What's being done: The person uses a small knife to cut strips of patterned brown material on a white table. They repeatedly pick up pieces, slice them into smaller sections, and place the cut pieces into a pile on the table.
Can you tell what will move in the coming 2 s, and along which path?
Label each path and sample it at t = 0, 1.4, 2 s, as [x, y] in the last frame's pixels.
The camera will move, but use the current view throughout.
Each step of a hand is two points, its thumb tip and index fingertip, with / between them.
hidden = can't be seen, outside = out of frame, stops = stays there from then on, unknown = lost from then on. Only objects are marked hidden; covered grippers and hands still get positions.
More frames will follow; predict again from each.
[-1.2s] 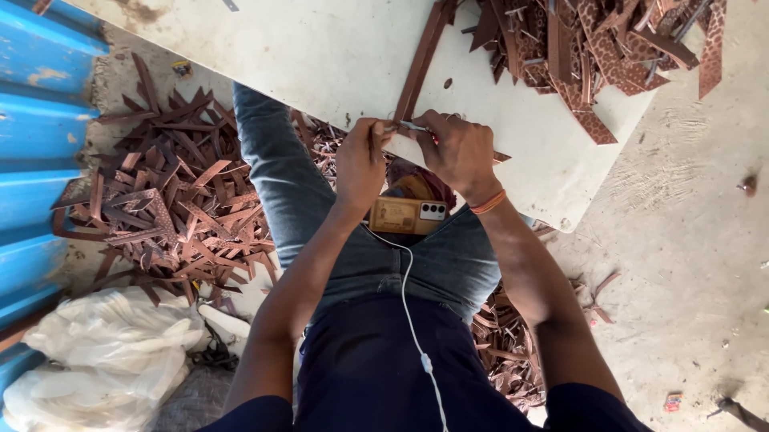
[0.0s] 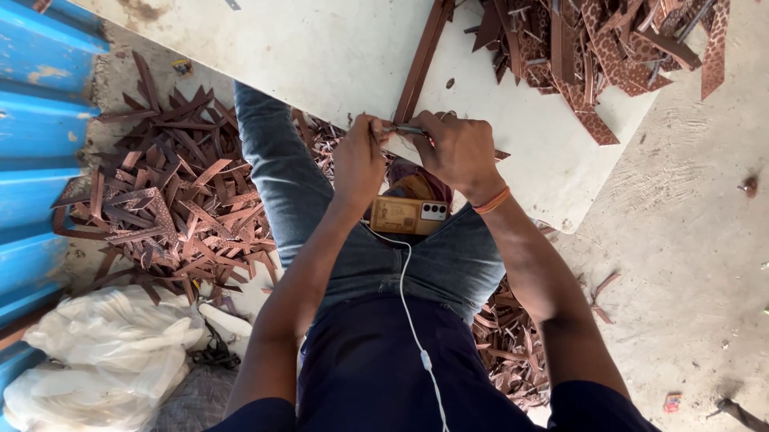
small knife: [411, 128] [308, 252] [509, 154]
left hand: [375, 125]/[379, 130] [326, 155]/[337, 158] [353, 163]/[357, 158]
right hand: [410, 130]/[421, 129] [315, 241]/[292, 199] [494, 144]/[477, 142]

